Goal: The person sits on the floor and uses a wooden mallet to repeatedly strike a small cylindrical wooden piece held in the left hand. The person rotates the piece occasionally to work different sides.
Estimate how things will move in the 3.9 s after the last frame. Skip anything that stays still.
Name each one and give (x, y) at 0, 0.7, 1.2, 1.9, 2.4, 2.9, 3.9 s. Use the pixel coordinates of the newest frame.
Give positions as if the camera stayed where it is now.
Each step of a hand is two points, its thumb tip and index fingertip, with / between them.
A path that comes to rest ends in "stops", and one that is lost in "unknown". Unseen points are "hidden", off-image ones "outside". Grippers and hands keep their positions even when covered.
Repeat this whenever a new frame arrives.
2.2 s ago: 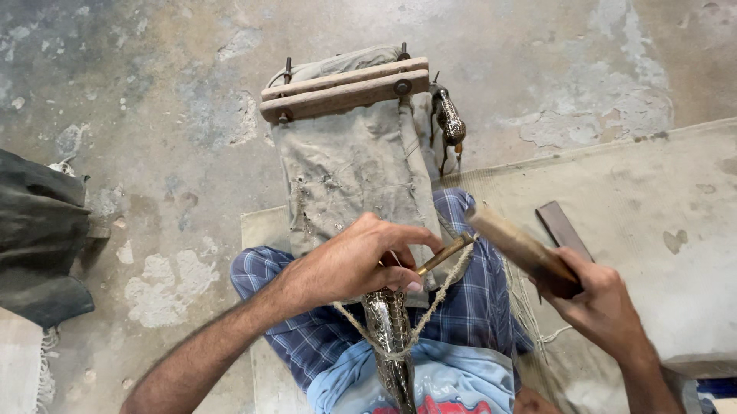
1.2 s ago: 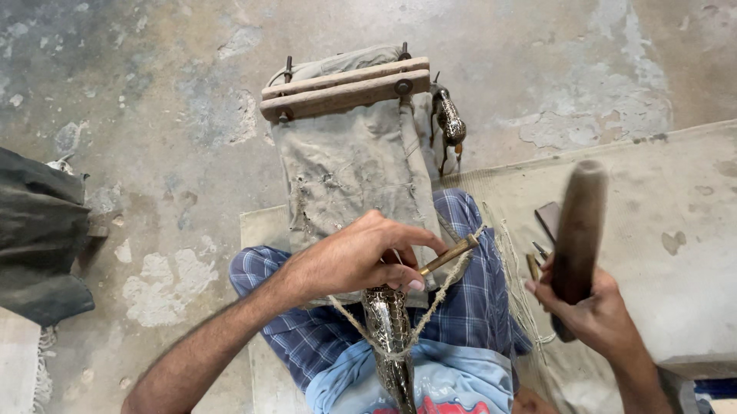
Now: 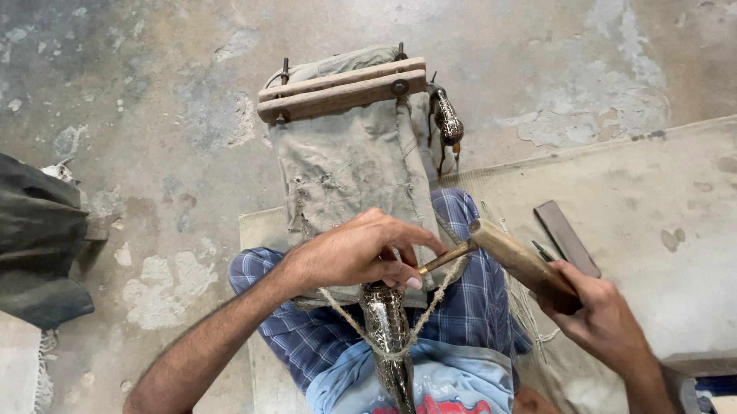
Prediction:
flat wooden mallet: (530, 268) (544, 278) (497, 254) (539, 265) (537, 262) (551, 259) (560, 249)
small cylindrical chisel: (443, 260) (400, 282) (422, 292) (416, 293) (419, 288) stops
left hand: (423, 280)/(445, 249) (395, 305)/(398, 262) (414, 311)/(413, 277) (411, 309)/(410, 272) (414, 310)/(415, 272) (414, 311)/(415, 272) (411, 314)/(421, 268)
right hand: (539, 306)/(546, 268) (475, 303)/(479, 286) (520, 290)/(517, 238) (557, 279)/(546, 240) (559, 277)/(555, 238) (562, 278)/(563, 229) (567, 287)/(570, 227)

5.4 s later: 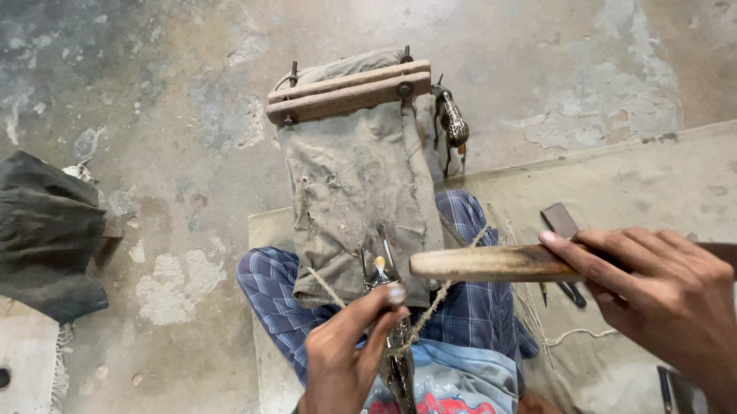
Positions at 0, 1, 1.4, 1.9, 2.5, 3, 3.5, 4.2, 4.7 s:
flat wooden mallet: (553, 262) (521, 288) (511, 318) (511, 296) (518, 278) (527, 260) (507, 249) (542, 244) (519, 264)
small cylindrical chisel: (394, 302) (378, 325) (372, 333) hidden hidden (377, 325) (374, 318) (387, 314) (390, 318)
left hand: (397, 314)/(386, 282) (382, 341)/(369, 321) (382, 343)/(373, 328) (384, 341)/(373, 327) (386, 334)/(378, 321) (389, 330)/(375, 305) (390, 329)/(371, 311) (392, 323)/(381, 299) (392, 322)/(379, 306)
right hand: (585, 278)/(548, 241) (560, 297)/(521, 252) (571, 330)/(517, 274) (570, 305)/(521, 242) (577, 292)/(508, 247) (574, 273)/(504, 239) (558, 265)/(510, 219) (550, 263)/(483, 230) (572, 283)/(516, 221)

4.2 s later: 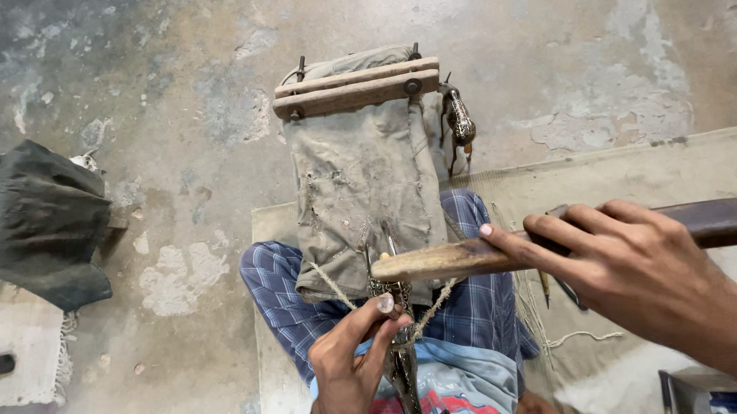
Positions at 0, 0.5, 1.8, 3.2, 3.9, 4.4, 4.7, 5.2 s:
flat wooden mallet: (547, 245) (525, 264) (534, 260) (523, 263) (520, 213) (481, 259) outside outside
black inlaid metal deer figurine: (397, 323) (397, 323) (397, 323) (397, 323) (384, 323) (380, 307) (358, 314) (338, 321)
beige rope loop: (410, 340) (410, 340) (410, 340) (410, 340) (410, 340) (410, 340) (400, 306) (377, 306)
left hand: (395, 320)/(385, 295) (394, 319)/(383, 303) (396, 316)/(385, 296) (393, 315)/(379, 292) outside/(395, 401) (400, 397)/(422, 379) (405, 411)/(415, 395) (399, 396)/(391, 366)
right hand: (555, 265)/(489, 229) (577, 284)/(523, 221) (588, 278)/(538, 228) (597, 271)/(544, 228) (556, 239)/(563, 214) (514, 237)/(523, 208) (478, 197)/(476, 185) (506, 95)/(493, 102)

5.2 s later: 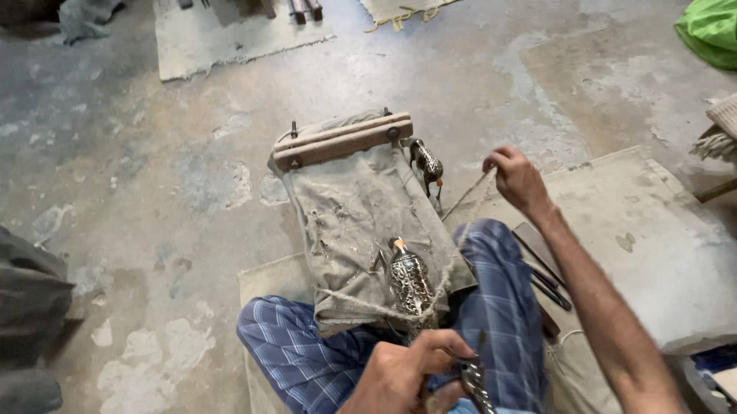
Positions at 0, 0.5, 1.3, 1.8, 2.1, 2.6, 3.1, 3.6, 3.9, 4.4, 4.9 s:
small cylindrical chisel: hidden (388, 370) (280, 296) hidden hidden hidden hidden (336, 367) (365, 344) (411, 310) (433, 299)
black inlaid metal deer figurine: (415, 294) (424, 285) (367, 278) (371, 309) (396, 330) (449, 349) (441, 334) (467, 346) stops
beige rope loop: (421, 317) (472, 161) (400, 240) (389, 212) (414, 195) (422, 184) stops
left hand: (466, 381)/(458, 345) (424, 360)/(421, 326) (324, 312)/(327, 276) (333, 371)/(333, 329) (400, 381)/(394, 363) (445, 378)/(434, 346) (462, 381)/(447, 335) (384, 344)/(353, 307) (346, 319)/(354, 306) (430, 304)/(402, 279) (448, 297)/(434, 268)
right hand: (494, 161)/(485, 167) (468, 151)/(457, 150) (397, 241)/(388, 233) (377, 212)/(376, 217) (415, 196)/(409, 194) (445, 327)/(425, 306) (431, 297)/(420, 280) (460, 283)/(433, 253) (533, 245)/(537, 250) (547, 319)/(551, 289) (543, 310)/(540, 289)

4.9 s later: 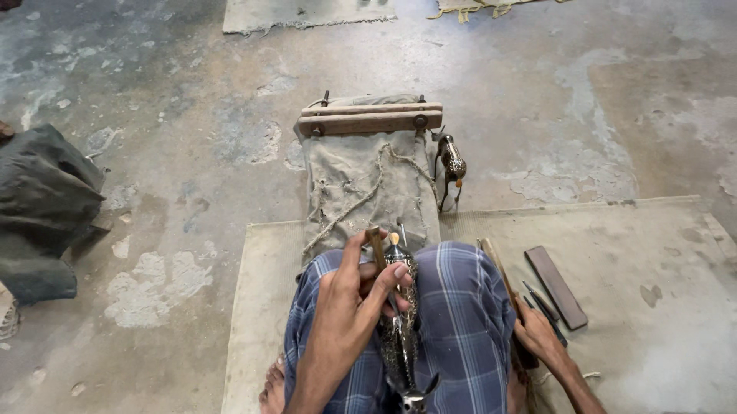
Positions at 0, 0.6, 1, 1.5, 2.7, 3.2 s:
flat wooden mallet: (510, 301) (521, 290) (544, 233) (502, 198) (482, 205) (505, 217)
small cylindrical chisel: (381, 265) (346, 260) (362, 254) (376, 259) (377, 275) (381, 279)
left hand: (396, 263)/(389, 235) (367, 269)/(341, 224) (384, 273)/(341, 224) (394, 280)/(365, 238) (397, 291)/(362, 254) (396, 292)/(361, 255)
right hand: (512, 312)/(513, 291) (522, 297)/(527, 293) (547, 266)/(552, 242) (562, 235)/(529, 180) (565, 222)/(510, 183) (573, 222)/(516, 180)

